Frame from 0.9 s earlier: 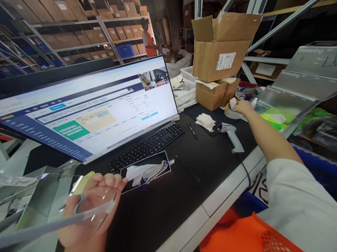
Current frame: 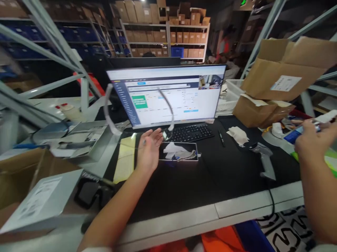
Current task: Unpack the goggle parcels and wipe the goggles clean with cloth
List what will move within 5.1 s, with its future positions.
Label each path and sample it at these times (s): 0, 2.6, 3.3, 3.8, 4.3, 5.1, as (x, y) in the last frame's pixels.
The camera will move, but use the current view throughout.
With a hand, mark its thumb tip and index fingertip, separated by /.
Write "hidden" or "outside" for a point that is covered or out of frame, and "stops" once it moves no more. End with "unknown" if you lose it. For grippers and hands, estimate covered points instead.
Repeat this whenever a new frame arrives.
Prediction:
clear safety goggles: (141, 140) (176, 156) (163, 146) (168, 145) (167, 143) (168, 149)
white wiping cloth: (277, 130) (277, 130) (277, 130) (283, 120) (222, 135) (169, 146)
small spray bottle with blue label: hidden (313, 158) (301, 142) hidden hidden (273, 167)
left hand: (149, 136)/(152, 131) (174, 147)/(182, 156) (165, 139)/(173, 143) (169, 141)/(175, 143) (168, 144)/(165, 140) (167, 149)/(164, 140)

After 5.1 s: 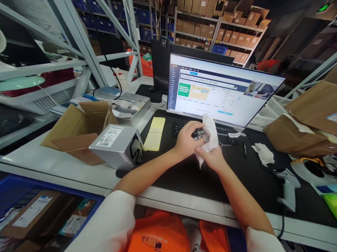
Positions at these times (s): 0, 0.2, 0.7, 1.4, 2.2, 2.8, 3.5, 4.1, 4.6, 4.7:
clear safety goggles: (206, 137) (207, 141) (208, 142) (210, 139) (215, 139) (189, 117) (210, 155) (214, 139) (207, 132) (207, 132)
white wiping cloth: (209, 134) (211, 137) (211, 142) (211, 148) (220, 146) (264, 135) (243, 135) (231, 138) (220, 136) (213, 138)
left hand: (206, 136)/(207, 128) (201, 138)/(207, 130) (200, 140)/(208, 132) (203, 137)/(209, 129) (203, 132)/(207, 125) (187, 111)/(185, 107) (212, 143)/(221, 150) (208, 132)/(213, 138) (204, 129)/(197, 123) (204, 133)/(202, 125)
right hand: (196, 148)/(199, 136) (198, 150)/(199, 146) (199, 157)/(206, 162) (212, 155)/(202, 137) (230, 148)/(219, 131) (273, 138)/(271, 133) (233, 143)/(240, 124) (250, 130)/(239, 119) (223, 141)/(215, 131) (212, 146)/(205, 133)

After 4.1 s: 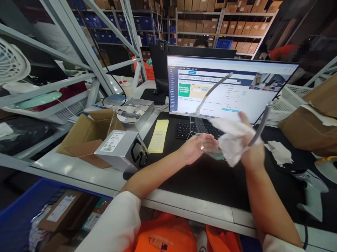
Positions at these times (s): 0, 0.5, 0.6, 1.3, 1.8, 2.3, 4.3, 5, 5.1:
clear safety goggles: (213, 140) (206, 133) (206, 133) (203, 129) (203, 128) (202, 129) hidden (210, 144) (207, 137)
white wiping cloth: (233, 139) (220, 137) (212, 139) (206, 142) (206, 147) (218, 145) (227, 140) (217, 143) (216, 142)
left hand: (205, 133)/(213, 139) (203, 130)/(196, 124) (204, 134)/(201, 126) (198, 129)/(198, 119) stops
right hand: (252, 129)/(241, 117) (222, 143)/(215, 132) (210, 148)/(205, 134) (211, 142)/(204, 135) (211, 140)/(205, 135) (207, 149)/(211, 135) (236, 130)/(224, 128) (221, 131)/(213, 130) (225, 128)/(217, 129)

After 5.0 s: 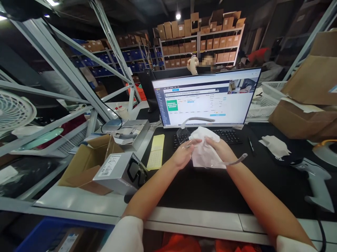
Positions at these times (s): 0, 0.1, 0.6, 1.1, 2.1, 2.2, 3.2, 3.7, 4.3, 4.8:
clear safety goggles: (199, 150) (196, 145) (171, 126) (173, 128) stops
white wiping cloth: (205, 148) (205, 148) (181, 133) (167, 127) (174, 132) stops
round beige pad in clear wrap: (193, 64) (193, 64) (193, 64) (193, 65) (231, 141) (239, 159) (246, 175) (245, 175) (250, 179) (247, 180)
left hand: (194, 144)/(200, 142) (190, 140)/(196, 137) (167, 125)/(171, 124) (169, 125)/(171, 124) (171, 126)/(173, 125) (170, 126)/(173, 125) (171, 126)/(174, 126) stops
right hand: (205, 137)/(202, 137) (210, 133)/(205, 135) (195, 82)/(193, 82) (194, 66)/(195, 68) (244, 137)/(246, 140) (247, 145)/(253, 149) (239, 150)/(240, 145) (238, 149)/(239, 148) (244, 153)/(247, 157) (246, 159)/(245, 159)

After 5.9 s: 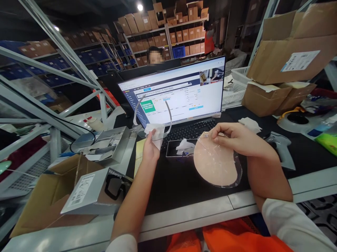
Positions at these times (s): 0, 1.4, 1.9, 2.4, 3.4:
round beige pad in clear wrap: (216, 160) (199, 140) (213, 142) (217, 155) (210, 126)
right hand: (211, 139)/(213, 140) (192, 130)/(191, 130) (209, 125)/(207, 123) (210, 135)/(208, 132) (214, 114)/(218, 115)

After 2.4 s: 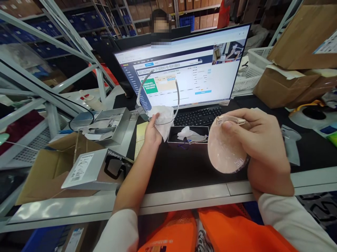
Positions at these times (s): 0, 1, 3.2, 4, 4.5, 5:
clear safety goggles: (158, 116) (156, 115) (145, 116) (158, 128) (167, 128) (176, 126)
white wiping cloth: (163, 120) (160, 121) (140, 113) (216, 98) (193, 119) (193, 120)
round beige pad in clear wrap: (227, 145) (218, 113) hidden hidden hidden hidden
left hand: (155, 113)/(159, 114) (151, 112)/(154, 112) (136, 110)/(143, 108) (164, 125)/(167, 114) (174, 127)/(168, 115) (179, 126)/(175, 117)
right hand: (222, 122)/(220, 119) (226, 99)/(230, 100) unknown

